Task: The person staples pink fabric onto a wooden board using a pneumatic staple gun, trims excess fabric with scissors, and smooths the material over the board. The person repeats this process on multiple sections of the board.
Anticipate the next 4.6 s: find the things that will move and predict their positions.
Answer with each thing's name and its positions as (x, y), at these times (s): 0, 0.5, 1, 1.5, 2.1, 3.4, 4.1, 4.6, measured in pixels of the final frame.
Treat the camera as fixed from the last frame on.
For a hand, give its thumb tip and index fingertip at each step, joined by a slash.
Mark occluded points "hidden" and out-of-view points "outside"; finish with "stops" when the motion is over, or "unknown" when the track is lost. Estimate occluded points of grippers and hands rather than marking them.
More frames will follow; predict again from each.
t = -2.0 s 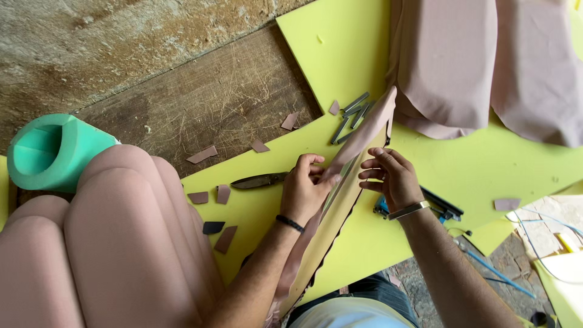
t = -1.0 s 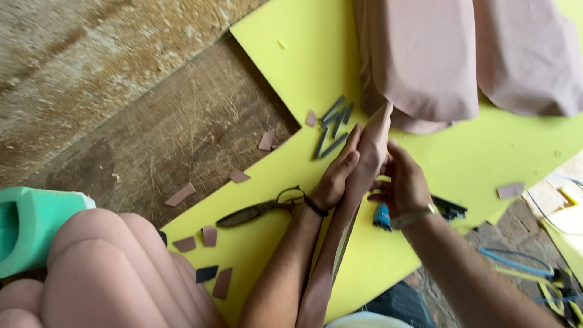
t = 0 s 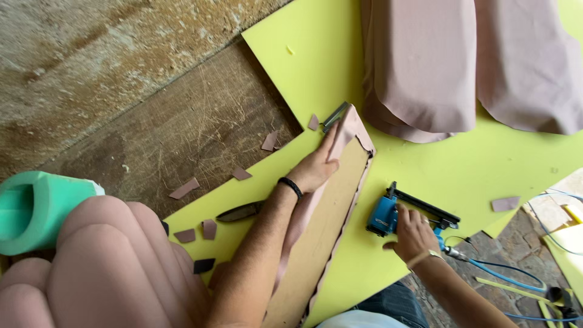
pink upholstered wooden board: (319, 223) (321, 223) (318, 225) (313, 232) (310, 231) (317, 229) (318, 226) (319, 220)
blue pneumatic staple gun: (408, 215) (398, 144) (385, 161) (363, 226) (370, 183) (352, 222) (329, 299) (341, 268)
left hand: (339, 162)/(335, 118) (334, 165)/(329, 123) (334, 172)/(329, 122) (326, 189)/(318, 155) (322, 192)/(315, 149) (310, 227)/(301, 182) (270, 258)/(285, 224) (298, 257)/(289, 213)
right hand: (384, 248)/(402, 202) (387, 163)/(390, 142) (372, 176)/(373, 157) (356, 238)/(357, 226) (364, 193)/(369, 180) (350, 231)/(354, 214) (341, 311)/(341, 292) (336, 270)/(339, 250)

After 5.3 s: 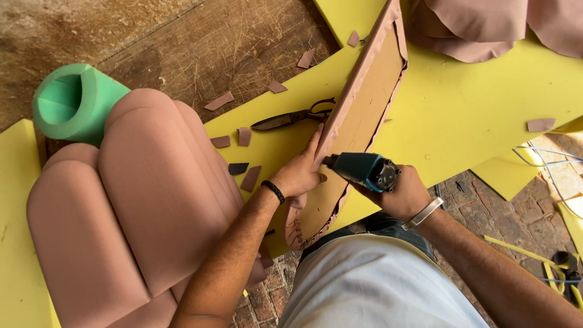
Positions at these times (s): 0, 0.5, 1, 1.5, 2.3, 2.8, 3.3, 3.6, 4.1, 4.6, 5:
pink upholstered wooden board: (353, 128) (372, 97) (372, 83) (372, 88) (378, 92) (378, 90) (376, 89) (368, 108) (370, 140) (373, 127) (373, 127)
blue pneumatic staple gun: (363, 171) (437, 150) (437, 150) (437, 150) (432, 151) (398, 155) (392, 171) (410, 171) (418, 153) (443, 116) (451, 84)
left hand: (322, 177)/(317, 124) (335, 143)/(334, 126) (316, 152)/(318, 136) (336, 166)/(319, 145) (338, 169)/(328, 140) (339, 169)/(326, 140) (338, 168)/(323, 137) (319, 176)/(307, 148) (323, 151)/(312, 139) (398, 141)/(382, 137) (349, 84)/(343, 79)
right hand: (358, 188)/(364, 175) (373, 175)/(368, 162) (334, 162)/(340, 173) (339, 170)/(340, 177) (414, 156)/(414, 145) (389, 161)/(382, 140) (382, 176)/(378, 163) (397, 179)/(393, 166) (409, 170)/(403, 150) (446, 128)/(428, 115) (461, 100)/(440, 90)

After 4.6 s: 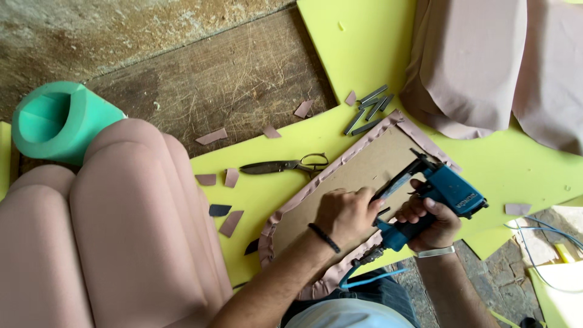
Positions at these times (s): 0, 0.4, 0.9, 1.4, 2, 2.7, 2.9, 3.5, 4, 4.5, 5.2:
pink upholstered wooden board: (351, 191) (351, 191) (351, 191) (351, 191) (351, 191) (365, 197) (363, 193) (361, 150) (351, 149) stops
blue pneumatic staple gun: (428, 200) (439, 166) (451, 149) (429, 153) (337, 204) (406, 213) (438, 199) (417, 216) (417, 216) (417, 216) (347, 213)
strip of staples: (353, 122) (351, 123) (389, 119) hidden hidden hidden hidden hidden hidden hidden hidden
left hand: (383, 208)/(368, 199) (343, 136)/(337, 130) (375, 151)/(367, 145) (379, 181)/(379, 170) (301, 205)/(326, 215) (299, 227)/(294, 218) (289, 233)/(288, 217) (300, 221)/(290, 183) (294, 219)/(289, 182) (300, 214)/(297, 181) (292, 215)/(293, 179)
right hand: (430, 203)/(414, 184) (446, 175)/(427, 162) (449, 161)/(426, 151) (426, 159)/(405, 151) (350, 185)/(328, 178) (399, 205)/(404, 198) (423, 198)/(433, 190) (337, 211)/(331, 206) (301, 207)/(296, 210) (356, 212)/(359, 202) (344, 230)/(347, 218)

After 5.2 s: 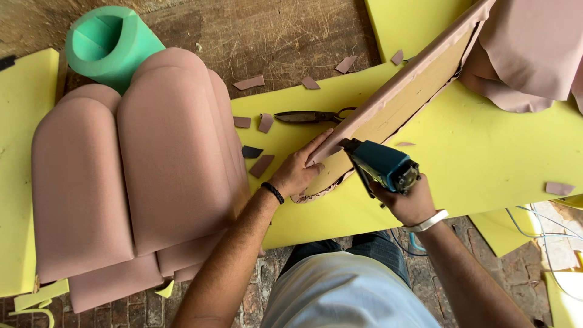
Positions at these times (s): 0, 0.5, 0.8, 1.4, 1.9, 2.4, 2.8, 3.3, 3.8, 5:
pink upholstered wooden board: (396, 105) (394, 104) (392, 107) (389, 108) (391, 100) (401, 107) (375, 160) (384, 162) (288, 123) (128, 168)
blue pneumatic staple gun: (381, 167) (363, 170) (352, 179) (346, 177) (376, 154) (499, 143) (519, 163) stops
left hand: (322, 167)/(329, 129) (321, 164)/(327, 126) (324, 161)/(327, 125) (321, 160)/(323, 124) (316, 165)/(321, 127) (317, 177)/(317, 143) (295, 220)/(296, 188) (332, 207)/(313, 196) (286, 175)/(268, 182) (308, 182)/(301, 154)
right hand: (373, 187)/(377, 176) (358, 187)/(362, 172) (346, 198)/(351, 186) (343, 197)/(351, 190) (366, 173)/(370, 166) (481, 166)/(502, 139) (487, 112)/(482, 102) (399, 117)/(403, 108) (339, 128)/(334, 123) (365, 185)/(372, 177)

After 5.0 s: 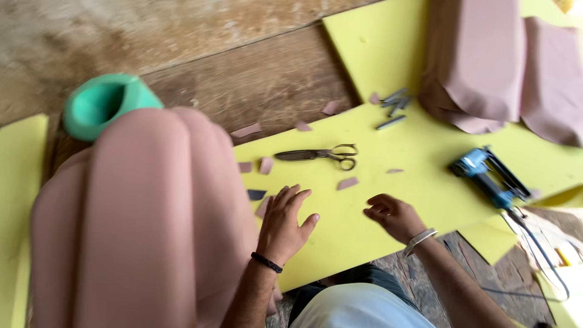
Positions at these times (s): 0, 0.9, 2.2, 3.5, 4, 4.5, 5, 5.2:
blue pneumatic staple gun: (490, 178) (513, 167) (527, 160) stops
panel draped in loose pink fabric: (483, 56) (494, 35) (420, 197) (412, 208) (411, 207) (410, 207) (409, 202) (408, 196)
left hand: (317, 216)/(307, 191) (454, 126)/(430, 133) (296, 227)/(294, 228) (278, 242)/(273, 243) (273, 235)/(272, 241) (278, 247)/(278, 256) (289, 192)/(281, 198) (281, 194)/(274, 199)
right hand: (365, 212)/(370, 204) (496, 193)/(498, 174) (509, 179)/(494, 182) (486, 189)/(483, 187) (476, 183)/(480, 181) (485, 187)/(487, 194) (473, 150)/(470, 150) (469, 150)/(470, 148)

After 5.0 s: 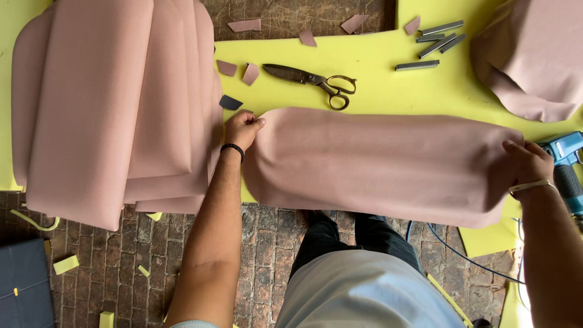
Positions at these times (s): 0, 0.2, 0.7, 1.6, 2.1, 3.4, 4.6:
panel draped in loose pink fabric: (381, 166) (382, 161) (373, 164) (373, 164) (367, 162) (383, 165) (430, 153)
left hand: (270, 113)/(261, 117) (264, 113)/(256, 116) (256, 127)/(246, 135) (246, 143)/(240, 150) (247, 146)/(239, 150) (330, 161)/(320, 131) (275, 110)/(267, 119)
right hand: (506, 135)/(506, 134) (504, 133)/(507, 131) (492, 152)/(499, 160) (510, 191)/(502, 191) (454, 170)/(483, 154) (336, 174)/(344, 137) outside/(582, 101)

